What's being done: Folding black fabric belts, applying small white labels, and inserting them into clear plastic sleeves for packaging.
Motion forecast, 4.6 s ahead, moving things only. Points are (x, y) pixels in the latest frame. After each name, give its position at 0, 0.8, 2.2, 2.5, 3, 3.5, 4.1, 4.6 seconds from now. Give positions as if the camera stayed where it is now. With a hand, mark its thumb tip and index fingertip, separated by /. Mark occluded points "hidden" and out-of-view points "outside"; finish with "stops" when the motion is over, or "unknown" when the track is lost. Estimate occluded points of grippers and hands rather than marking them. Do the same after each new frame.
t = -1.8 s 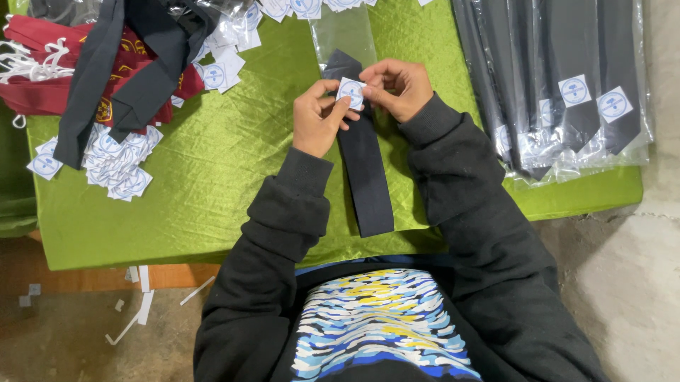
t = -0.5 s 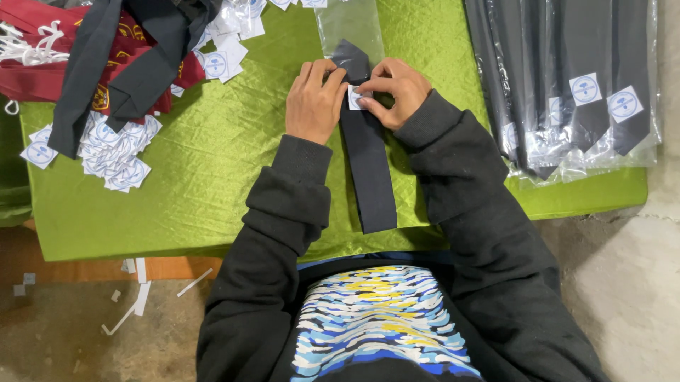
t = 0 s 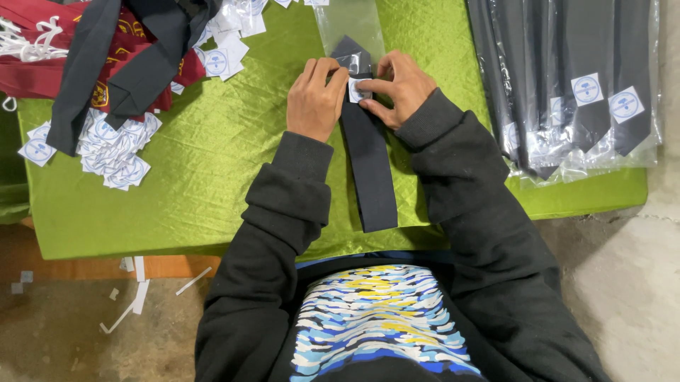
small white label with blue logo: (359, 90) (354, 77) stops
clear plastic sleeve: (350, 30) (349, 26) (348, 34) (346, 38) (357, 49) (358, 80) (358, 117) (363, 134)
left hand: (339, 72)/(342, 77) (358, 90)/(340, 79) (375, 115)/(361, 94) (406, 230)/(383, 181) (394, 232)/(379, 193) (392, 237)/(377, 191) (388, 234)/(376, 188) (385, 230)/(375, 190)
right hand: (362, 99)/(361, 84) (374, 79)/(367, 58) (377, 67)/(377, 66) (373, 71)/(373, 65) (383, 109)/(383, 107) (403, 163)/(392, 160) (401, 214)/(388, 213) (397, 228)/(384, 225)

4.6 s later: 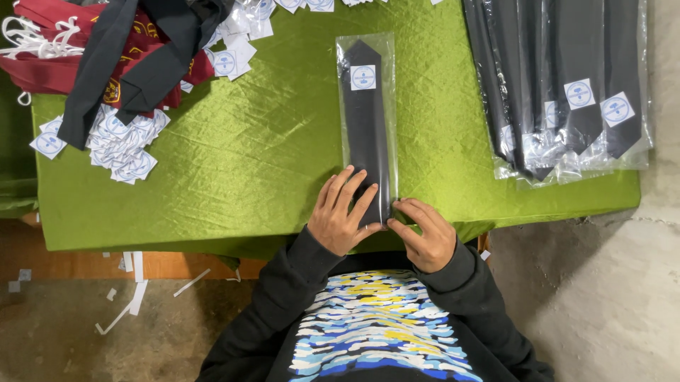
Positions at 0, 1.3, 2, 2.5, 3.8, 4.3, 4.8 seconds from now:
folded black necktie: (365, 134) (363, 142) (360, 139) (360, 139) (331, 144) (353, 152) (350, 130)
clear plastic sleeve: (367, 129) (366, 139) (364, 136) (364, 136) (331, 138) (353, 148) (351, 125)
left hand: (387, 225)/(377, 185) (348, 226)/(364, 216) (353, 230)/(359, 214) (348, 229)/(363, 216) (296, 213)/(308, 207) (301, 223)/(288, 214) (337, 214)/(323, 182)
right hand: (398, 222)/(385, 220) (353, 126)/(345, 89) (337, 232)/(312, 194) (341, 139)/(327, 105) (479, 15)/(441, 22) (428, 33)/(418, 38) (409, 85)/(405, 80)

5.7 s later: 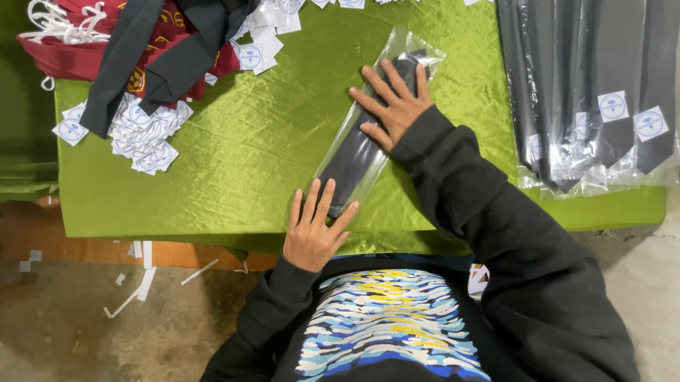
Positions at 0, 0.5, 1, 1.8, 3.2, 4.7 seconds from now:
small white label with blue logo: hidden hidden (415, 88) (407, 88) (435, 193) (621, 113)
folded black necktie: (367, 140) (367, 140) (367, 145) (377, 132) (378, 163) (621, 56)
clear plastic sleeve: (369, 135) (369, 135) (368, 142) (380, 130) (381, 162) (620, 62)
left hand: (347, 230)/(358, 202) (349, 233)/(355, 204) (307, 199)/(309, 182) (353, 233)/(344, 194) (294, 184)/(296, 161) (222, 67)/(200, 55)
right hand: (359, 129)/(352, 87) (426, 43)/(430, 10) (501, 31)/(483, 27) (335, 203)/(315, 176) (401, 148)/(406, 143) (451, 154)/(456, 148)

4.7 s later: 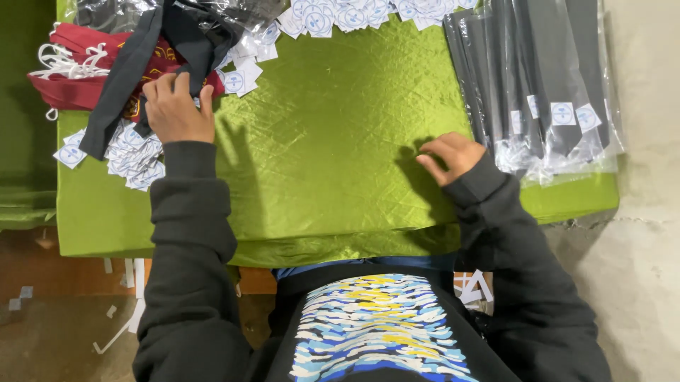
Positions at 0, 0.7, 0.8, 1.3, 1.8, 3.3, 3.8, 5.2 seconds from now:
long unfolded black necktie: (191, 58) (218, 77) (221, 82) (247, 74) (254, 73) (254, 79) (271, 110) (279, 114)
left hand: (210, 93)/(191, 83) (304, 103)/(286, 88) (306, 100)/(296, 94) (338, 80)/(329, 57) (341, 83)/(325, 59) (327, 79)/(301, 71) (343, 92)/(330, 73) (347, 93)/(333, 71)
right hand: (420, 157)/(424, 151) (325, 115)/(307, 123) (326, 108)/(319, 125) (356, 67)/(349, 71) (357, 70)/(357, 79) (379, 85)/(357, 43) (344, 75)/(357, 75) (360, 61)/(375, 83)

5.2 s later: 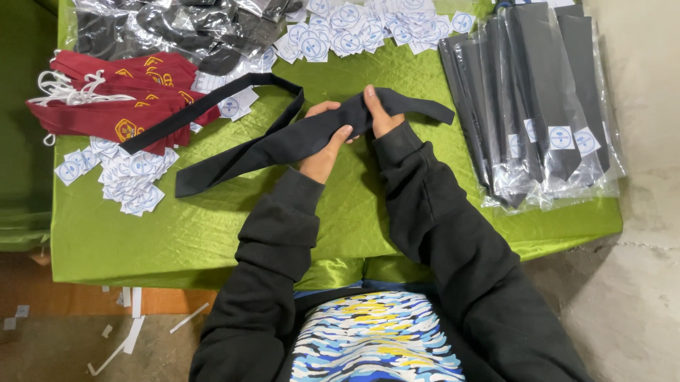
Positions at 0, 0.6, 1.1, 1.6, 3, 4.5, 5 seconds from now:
long unfolded black necktie: (278, 146) (292, 151) (289, 144) (298, 139) (306, 137) stops
left hand: (346, 123)/(333, 102) (357, 131)/(343, 114) (331, 116)/(341, 111) (327, 119)/(323, 96) (335, 120)/(333, 111) (325, 118)/(325, 110) (328, 119)/(325, 108)
right hand: (359, 92)/(375, 110) (346, 108)/(353, 104) (368, 85)/(381, 114) (352, 93)/(364, 101) (351, 92)/(367, 107) (342, 111)/(342, 117) (353, 109)/(347, 120)

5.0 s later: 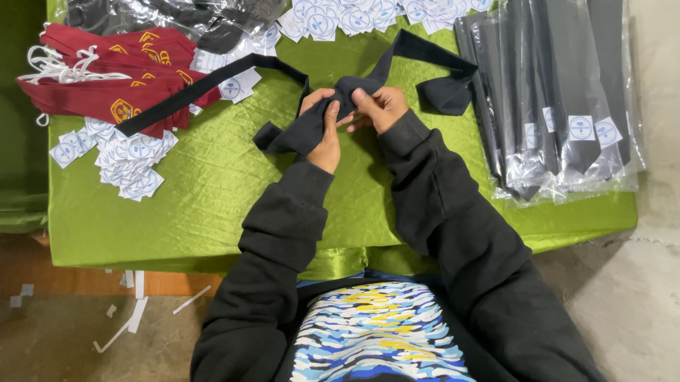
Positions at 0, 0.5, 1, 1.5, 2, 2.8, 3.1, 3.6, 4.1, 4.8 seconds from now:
long unfolded black necktie: (313, 122) (317, 120) (336, 106) (342, 112) (350, 101) (350, 107) (358, 102) (369, 97) (385, 93) (390, 94)
left hand: (333, 101)/(330, 89) (337, 104)/(340, 95) (323, 100)/(327, 95) (324, 102)/(333, 89) (321, 101)/(333, 86) (329, 104)/(340, 91) (330, 103)/(339, 90) (336, 106)/(339, 91) (336, 108)/(342, 92) (336, 107)/(339, 100)
right hand: (359, 90)/(353, 102) (348, 102)/(337, 85) (391, 69)/(393, 64) (356, 84)/(349, 88) (354, 89)/(358, 107) (362, 80)/(346, 83) (373, 69)/(365, 80) (354, 95)/(350, 99) (359, 91)/(354, 102) (348, 99)/(342, 98)

